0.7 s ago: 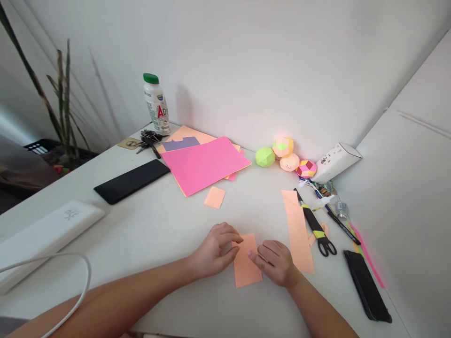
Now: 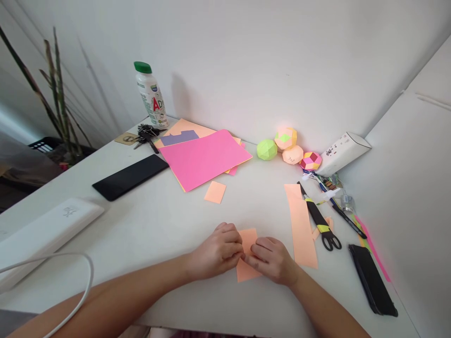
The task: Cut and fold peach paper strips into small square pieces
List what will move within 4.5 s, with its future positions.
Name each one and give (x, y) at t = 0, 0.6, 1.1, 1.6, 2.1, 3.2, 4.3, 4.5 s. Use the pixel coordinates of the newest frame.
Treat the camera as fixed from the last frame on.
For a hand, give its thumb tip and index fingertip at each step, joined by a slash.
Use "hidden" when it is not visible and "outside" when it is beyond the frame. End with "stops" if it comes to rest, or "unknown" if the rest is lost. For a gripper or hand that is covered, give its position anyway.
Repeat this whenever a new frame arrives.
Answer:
left hand: (240, 249)/(238, 259) (227, 230)/(233, 236) (246, 289)/(240, 272) (241, 275)/(239, 272) (238, 256)/(238, 267) (241, 256)/(236, 274) (241, 275)/(245, 266) (242, 277)/(244, 268)
right hand: (252, 253)/(242, 255) (253, 269)/(248, 266) (254, 275)/(249, 266) (254, 263)/(249, 263) (251, 273)/(248, 261) (261, 246)/(256, 245) (258, 244)/(250, 247) (258, 244)/(250, 246)

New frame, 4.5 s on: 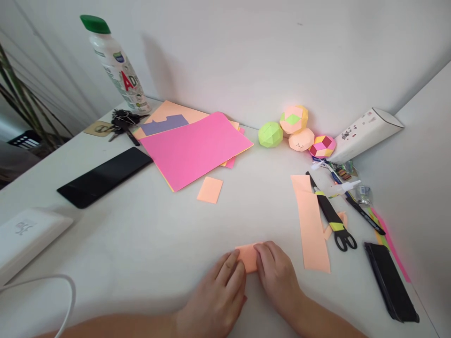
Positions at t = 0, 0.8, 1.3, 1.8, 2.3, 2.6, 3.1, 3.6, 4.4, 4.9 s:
folded peach paper strip: (247, 258) (249, 256) (251, 254) (251, 254) (253, 255) (254, 255) (255, 257) (255, 259) (255, 257) (254, 279)
left hand: (244, 289)/(247, 279) (247, 296)/(247, 269) (248, 299)/(247, 269) (249, 300)/(248, 267) (248, 304)/(251, 266) (248, 309)/(250, 271) (239, 309)/(244, 282) (240, 290)/(241, 282) (243, 273)/(247, 275) (250, 288)/(250, 298)
right hand: (262, 251)/(253, 252) (263, 253)/(253, 253) (263, 249)/(259, 264) (264, 249)/(259, 261) (262, 250)/(258, 260) (263, 248)/(258, 258) (259, 262)/(255, 249) (274, 256)/(265, 237) (260, 268)/(254, 271) (261, 285)/(253, 293)

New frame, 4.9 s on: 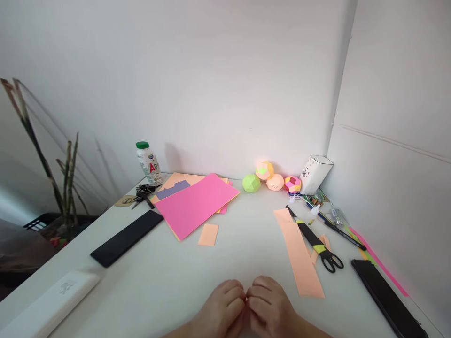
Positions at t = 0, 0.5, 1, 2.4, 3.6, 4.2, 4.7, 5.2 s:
folded peach paper strip: (246, 300) (246, 302) (247, 315) (244, 276) (204, 232) stops
long peach paper strip: (299, 253) (299, 253) (299, 253) (299, 253) (293, 255) (249, 308) (247, 290) (254, 281)
left hand: (244, 310)/(246, 324) (233, 303)/(230, 316) (240, 309)/(241, 318) (241, 283)/(229, 296) (225, 266)/(231, 258) (225, 273)/(237, 259) (237, 297)/(246, 299) (236, 305)/(239, 315)
right hand: (253, 306)/(248, 318) (270, 279)/(264, 280) (254, 309)/(252, 318) (253, 295)/(253, 272) (299, 236)/(297, 238) (261, 325)/outside (257, 295)/(258, 303) (264, 273)/(265, 255)

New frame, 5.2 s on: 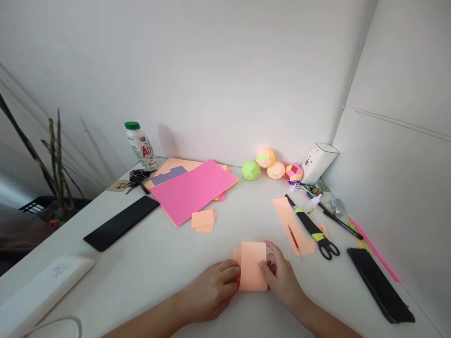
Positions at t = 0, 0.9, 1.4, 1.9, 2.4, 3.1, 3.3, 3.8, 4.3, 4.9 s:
long peach paper strip: (252, 267) (250, 280) (248, 279) (248, 278) (248, 278) (247, 276) stops
left hand: (233, 289)/(236, 298) (241, 308)/(239, 315) (246, 326)/(251, 290) (247, 331)/(250, 289) stops
right hand: (262, 260)/(263, 243) (261, 268)/(254, 255) (255, 267)/(252, 256) (260, 270)/(252, 260) (260, 271)/(252, 259) (260, 269)/(251, 257) (259, 270)/(252, 258) (259, 269)/(252, 257) (260, 267)/(251, 250) (262, 267)/(250, 247)

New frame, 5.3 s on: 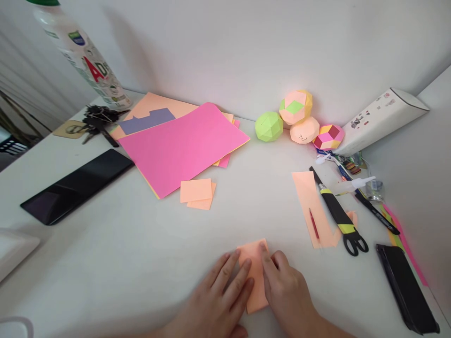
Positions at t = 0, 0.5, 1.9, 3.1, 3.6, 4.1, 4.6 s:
long peach paper strip: (255, 275) (255, 275) (261, 272) (263, 271) (265, 270) (265, 269) (257, 274)
left hand: (252, 330)/(252, 281) (251, 318)/(252, 282) (260, 313)/(252, 271) (255, 314)/(255, 274) (261, 304)/(253, 279) (260, 304)/(252, 278) (251, 317)/(247, 280)
right hand: (275, 264)/(262, 239) (277, 265)/(262, 244) (281, 281)/(277, 242) (274, 293)/(265, 243) (280, 287)/(270, 238) (294, 274)/(280, 236) (275, 296)/(265, 297)

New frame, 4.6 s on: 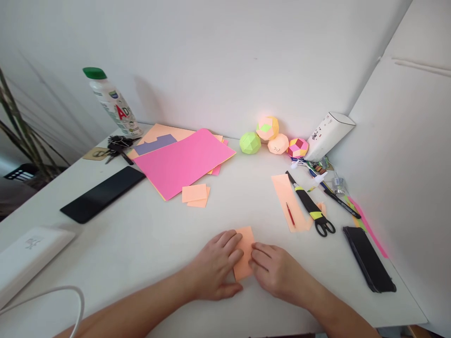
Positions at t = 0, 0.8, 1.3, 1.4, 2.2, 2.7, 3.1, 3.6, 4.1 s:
left hand: (241, 288)/(237, 261) (238, 283)/(239, 261) (229, 257)/(240, 259) (229, 253)/(240, 258) (233, 268)/(235, 275) (234, 285)/(235, 271) (235, 287)/(236, 271) (235, 288)/(239, 266) (234, 286)/(240, 262)
right hand: (257, 266)/(251, 269) (256, 260)/(247, 261) (257, 256)/(245, 253) (255, 260)/(245, 254) (253, 242)/(248, 242) (252, 240)/(246, 235) (251, 240)/(245, 236) stops

